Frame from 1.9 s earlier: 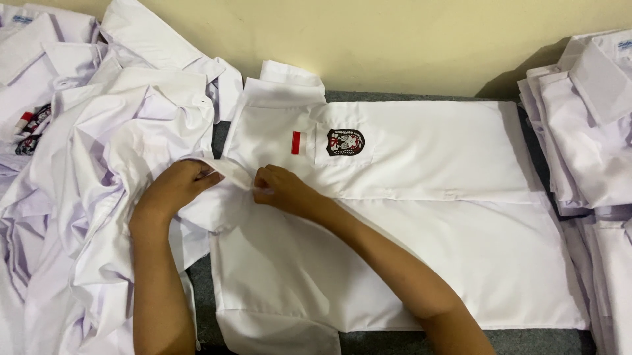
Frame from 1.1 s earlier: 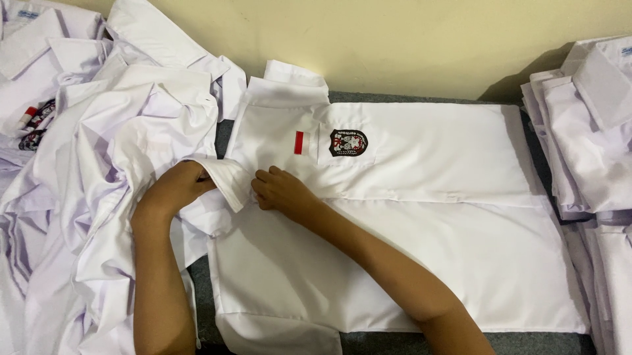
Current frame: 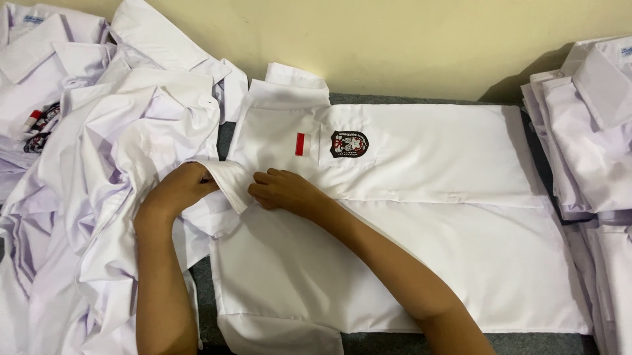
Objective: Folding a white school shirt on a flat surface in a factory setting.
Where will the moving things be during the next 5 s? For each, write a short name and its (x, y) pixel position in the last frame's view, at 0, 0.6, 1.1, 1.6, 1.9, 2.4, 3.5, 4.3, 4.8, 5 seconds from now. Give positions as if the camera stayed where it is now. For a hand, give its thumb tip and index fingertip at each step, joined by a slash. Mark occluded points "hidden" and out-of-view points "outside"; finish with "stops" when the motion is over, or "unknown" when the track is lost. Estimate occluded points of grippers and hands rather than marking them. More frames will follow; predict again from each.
left hand: (227, 182)/(224, 178) (229, 183)/(223, 176) (226, 182)/(221, 177) (226, 184)/(218, 184) (225, 183)/(218, 184) (216, 183)/(215, 185) stops
right hand: (259, 199)/(260, 194) (260, 199)/(258, 196) (258, 200)/(253, 195) (308, 161)/(309, 156) (316, 173)/(317, 163) (383, 116)/(399, 49) (332, 136)/(323, 118) (320, 149)/(321, 145) (325, 135)/(326, 133) (334, 124)/(332, 124)

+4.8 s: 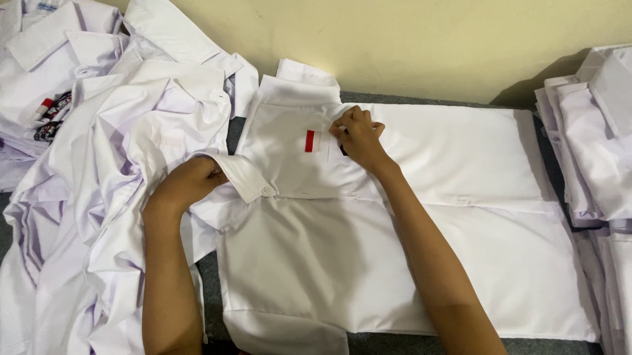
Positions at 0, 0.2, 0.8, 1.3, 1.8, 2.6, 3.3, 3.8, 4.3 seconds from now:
right hand: (335, 133)/(336, 132) (346, 123)/(343, 123) (363, 117)/(366, 109) (320, 145)/(325, 145) (330, 133)/(331, 133) (340, 161)/(333, 161) (349, 151)/(332, 158) (349, 151)/(332, 159) (332, 173)/(328, 169)

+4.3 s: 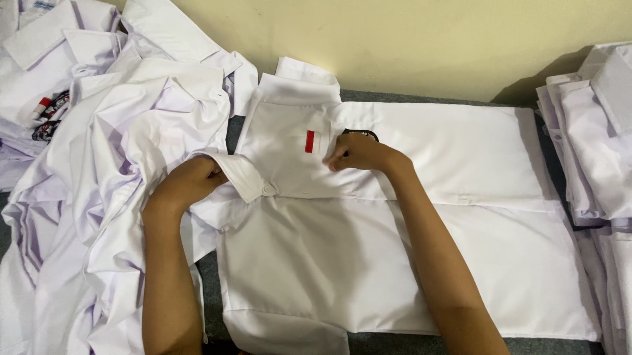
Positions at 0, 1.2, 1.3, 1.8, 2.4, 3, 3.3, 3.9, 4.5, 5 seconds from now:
left hand: (231, 177)/(223, 183) (231, 177)/(221, 184) (229, 177)/(220, 184) (222, 182)/(215, 177) (223, 183)/(218, 176) (225, 181)/(212, 190) (225, 184)/(215, 181) (251, 181)/(250, 171) (316, 189)/(307, 189) (316, 185)/(311, 186)
right hand: (332, 172)/(328, 167) (340, 164)/(330, 158) (336, 159)/(329, 149) (325, 197)/(320, 191) (393, 173)/(384, 164) (536, 202)/(558, 225) (559, 201)/(569, 202) (353, 211)/(350, 203) (323, 186)/(326, 183) (326, 185)/(326, 184)

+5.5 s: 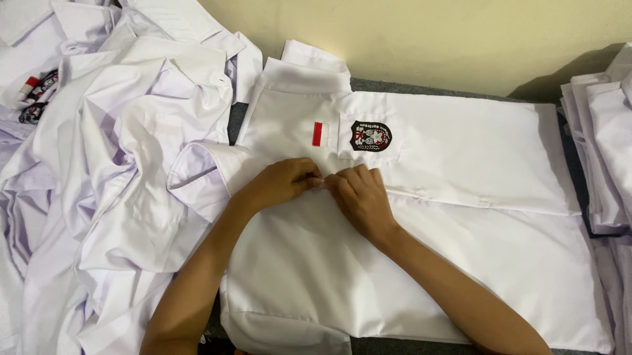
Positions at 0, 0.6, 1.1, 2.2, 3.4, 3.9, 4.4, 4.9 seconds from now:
left hand: (321, 183)/(318, 185) (316, 178)/(316, 182) (317, 179)/(314, 183) (316, 187)/(313, 185) (319, 193)/(309, 189) (310, 193)/(302, 194) stops
right hand: (328, 184)/(329, 182) (319, 195)/(327, 191) (319, 195)/(329, 193) (324, 191)/(331, 189) (324, 194)/(329, 189) (323, 193)/(331, 192) (321, 193)/(325, 191) (325, 196)/(322, 194)

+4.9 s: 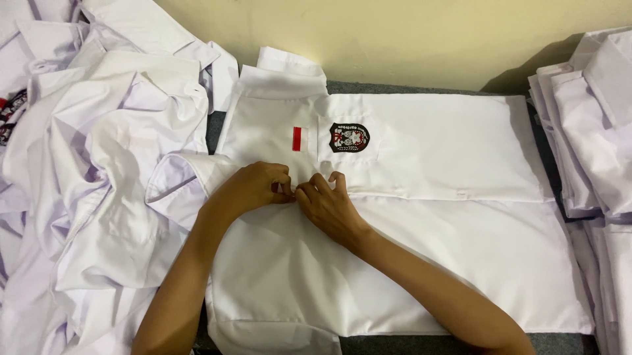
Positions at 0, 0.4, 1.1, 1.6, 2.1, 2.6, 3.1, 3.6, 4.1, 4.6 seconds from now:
left hand: (291, 196)/(281, 200) (294, 197)/(283, 198) (285, 208)/(274, 195) (282, 200)/(277, 187) (285, 202)/(279, 190) (285, 196)/(281, 194) (284, 195)/(280, 193) (344, 187)/(335, 185) (353, 192)/(348, 192) (350, 183)/(346, 185)
right hand: (308, 199)/(306, 197) (308, 199)/(306, 195) (348, 198)/(341, 183) (439, 191)/(434, 186) (548, 192)/(542, 184) (532, 213)/(533, 207) (544, 213)/(550, 202) (402, 202)/(403, 190) (368, 194)/(366, 193) (367, 189)/(366, 190)

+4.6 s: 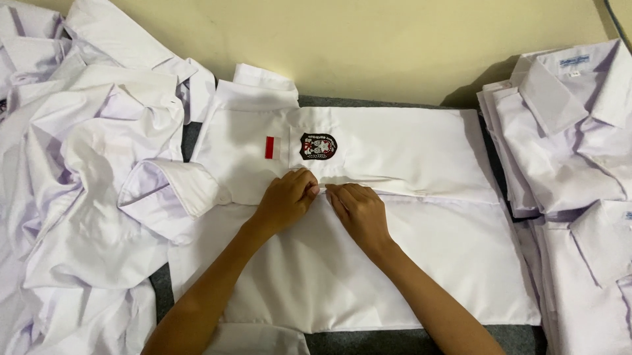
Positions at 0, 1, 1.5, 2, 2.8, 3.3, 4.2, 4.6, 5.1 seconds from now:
left hand: (318, 188)/(314, 190) (317, 184)/(316, 188) (315, 189)/(314, 190) (315, 188)/(317, 191) (315, 186)/(316, 190) (316, 187)/(315, 189) (318, 202)/(318, 189) (317, 199)/(317, 188) (314, 198)/(309, 193)
right hand: (331, 192)/(330, 193) (321, 201)/(324, 195) stops

